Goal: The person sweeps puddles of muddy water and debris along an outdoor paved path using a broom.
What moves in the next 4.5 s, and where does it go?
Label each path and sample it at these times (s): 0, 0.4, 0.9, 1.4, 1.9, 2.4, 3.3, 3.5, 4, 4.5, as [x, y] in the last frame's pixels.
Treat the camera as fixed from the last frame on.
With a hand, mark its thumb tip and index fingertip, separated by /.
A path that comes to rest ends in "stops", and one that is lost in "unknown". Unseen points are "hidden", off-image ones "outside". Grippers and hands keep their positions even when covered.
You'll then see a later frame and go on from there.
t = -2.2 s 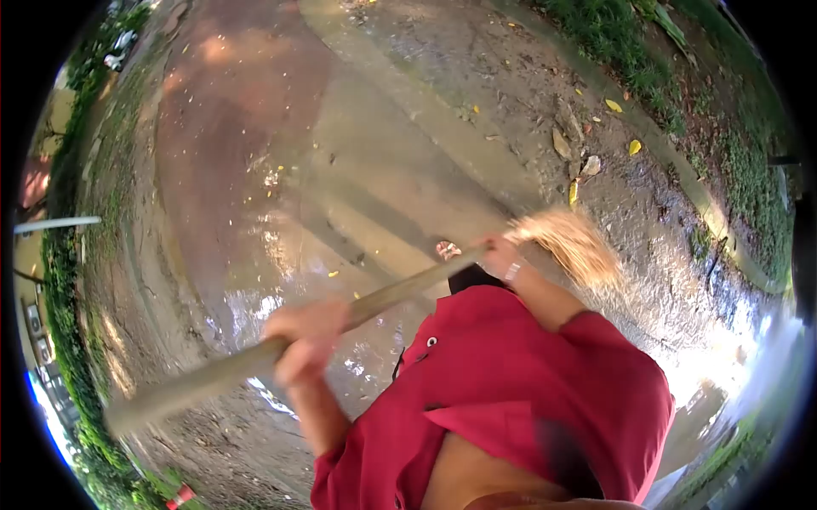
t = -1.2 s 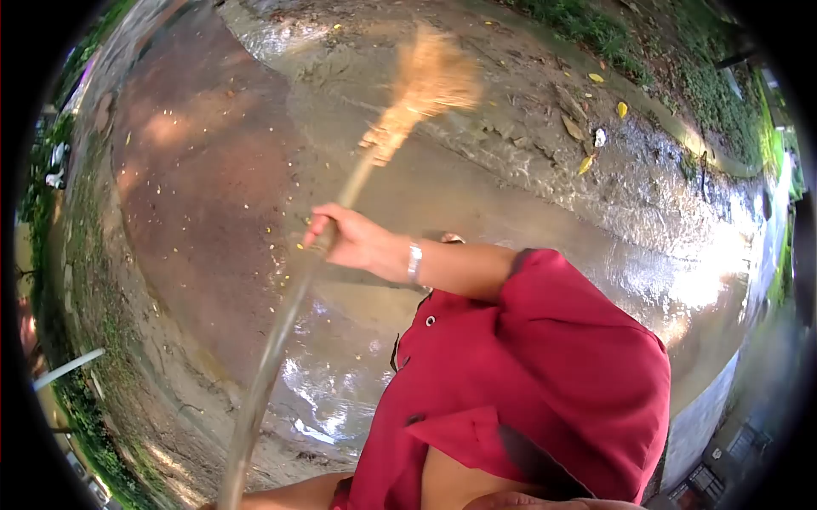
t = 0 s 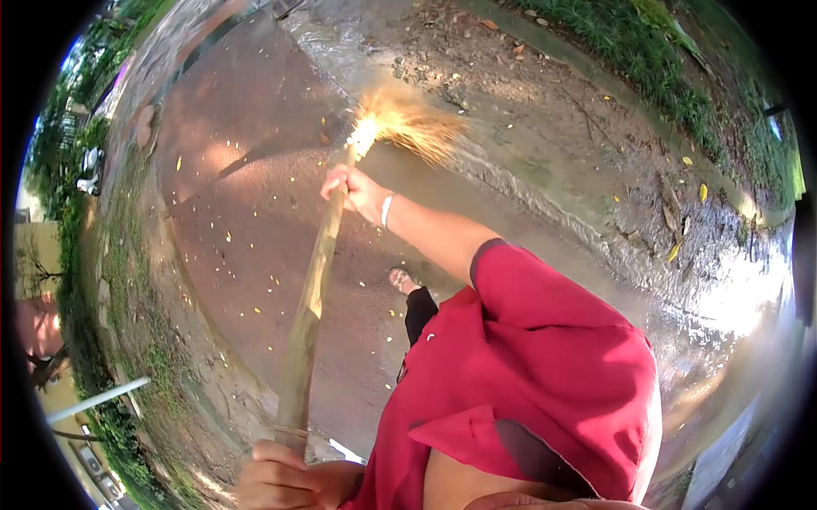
straw broom with bamboo handle: [333, 214] [211, 216] [321, 191] [214, 97] [175, 65] [161, 123] [239, 106] [194, 91] [175, 55] [172, 65]
left hand: outside [119, 434]/[126, 429] [168, 193]/[168, 191] [98, 125]/[98, 133] [101, 131]/[101, 133] [69, 250]/[75, 251] [162, 98]/[162, 101] [105, 117]/[108, 119] [114, 99]/[112, 107] [62, 204]/[71, 202]
right hand: [330, 168]/[341, 173] [233, 189]/[241, 196] [425, 195]/[425, 197] [274, 115]/[276, 114] [208, 66]/[213, 66] [188, 113]/[190, 116] [295, 135]/[297, 129] [224, 115]/[226, 108] [195, 62]/[198, 61] [198, 59]/[197, 62]

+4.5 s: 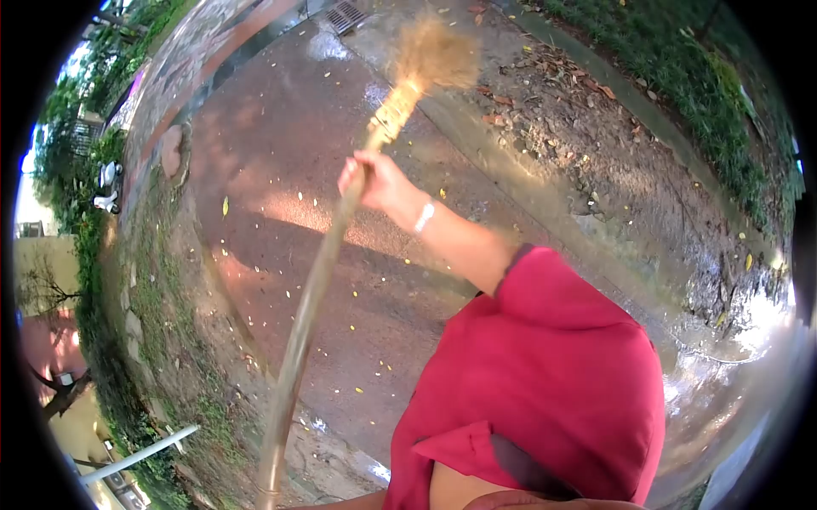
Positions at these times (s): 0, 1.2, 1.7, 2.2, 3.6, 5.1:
straw broom with bamboo handle: [350, 201] [402, 261] [384, 146] [412, 300] [367, 163] [604, 469]
left hand: outside [137, 466]/[156, 470] [457, 474]/[420, 466] [226, 476]/[239, 472] outside/[376, 503] [627, 416]/[621, 409]
right hand: [357, 154]/[358, 161] [408, 233]/[409, 234] [362, 113]/[369, 117] [421, 265]/[423, 269] [354, 132]/[363, 135] [597, 454]/[597, 449]

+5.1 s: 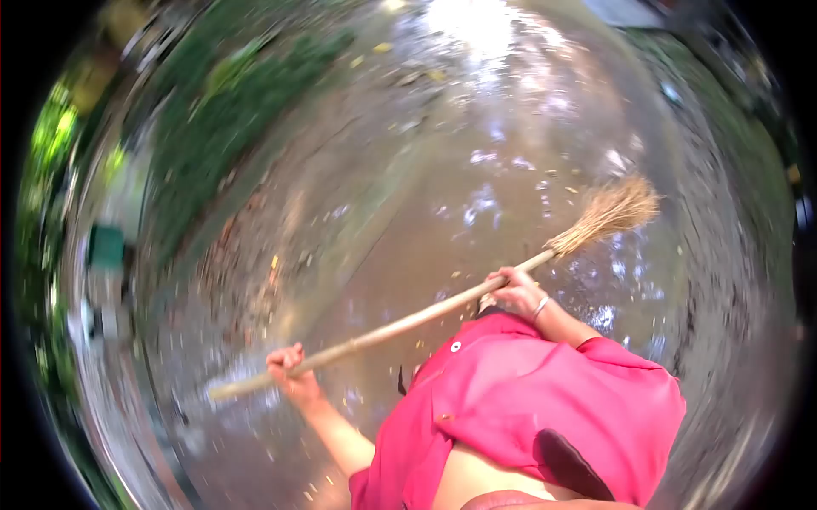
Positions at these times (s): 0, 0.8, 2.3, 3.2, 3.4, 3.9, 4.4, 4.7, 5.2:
straw broom with bamboo handle: [479, 292] [561, 93] outside outside outside outside outside outside outside
left hand: [270, 370]/[284, 364] [521, 29]/[520, 31] [535, 9]/[532, 10] outside outside outside outside outside outside
right hand: [498, 276]/[493, 276] [566, 131]/[557, 135] outside outside outside outside outside outside outside

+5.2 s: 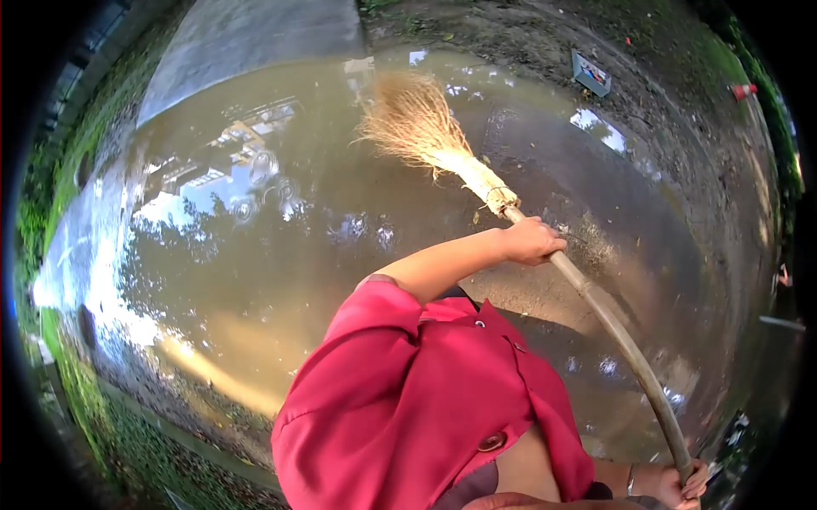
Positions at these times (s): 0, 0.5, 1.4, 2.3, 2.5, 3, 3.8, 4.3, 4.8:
straw broom with bamboo handle: [546, 246] [526, 177] [308, 195] [466, 147] [373, 129] [238, 152] [272, 78] [333, 26] [214, 98]
left hand: [548, 260]/[552, 251] [522, 196]/[528, 192] [307, 225]/[303, 223] [464, 158]/[472, 154] [371, 137]/[376, 132] [247, 196]/[245, 192] [267, 73]/[263, 69] [336, 34]/[339, 29] [225, 119]/[224, 117]
right hand: [699, 497]/[689, 495] [682, 405]/[665, 413] [493, 114]/[495, 125] [624, 372]/[613, 377] [583, 217]/[569, 231] [326, 44]/[326, 47] outside outside outside

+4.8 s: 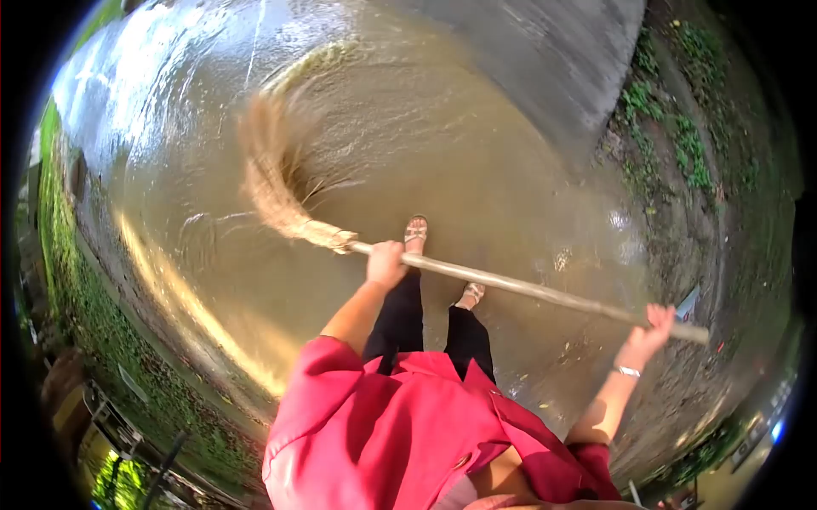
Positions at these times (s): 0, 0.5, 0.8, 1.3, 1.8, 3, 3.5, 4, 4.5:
straw broom with bamboo handle: [411, 260] [318, 255] [457, 167] [439, 97] [261, 196] [575, 277] [412, 262] [505, 75] [303, 133]
left hand: [401, 262]/[400, 254] [321, 262]/[319, 253] [453, 177]/[456, 165] [447, 112]/[443, 96] [277, 211]/[267, 204] [577, 291]/[583, 280] [416, 265]/[414, 256] [503, 90]/[503, 74] [327, 135]/[319, 128]
right hand: [658, 311]/[662, 315] [648, 210]/[643, 220] [720, 387]/[720, 375] [728, 291]/[714, 310] [482, 71]/[486, 82] [715, 462]/[720, 453] [697, 356]/[684, 368] [701, 395]/[692, 402] [644, 136]/[647, 164]

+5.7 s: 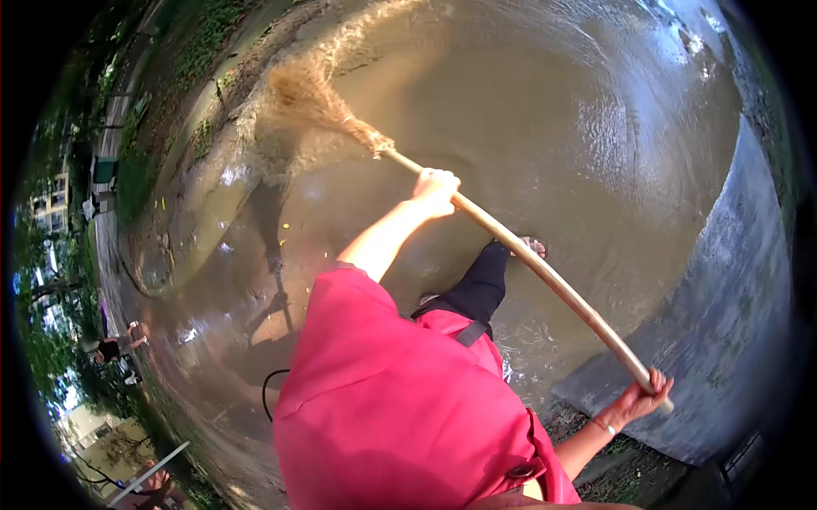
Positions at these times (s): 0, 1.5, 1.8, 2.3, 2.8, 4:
straw broom with bamboo handle: [457, 199] [265, 200] [241, 207] [324, 189] [446, 143] [227, 204]
left hand: [452, 202]/[452, 193] [280, 206]/[278, 201] [250, 211]/[249, 208] [320, 208]/[319, 200] [475, 164]/[481, 153] [241, 214]/[240, 210]
right hand: [671, 382]/[663, 391] [406, 124]/[407, 140] [408, 146]/[408, 159] [585, 435]/[571, 440] outside [339, 132]/[339, 142]

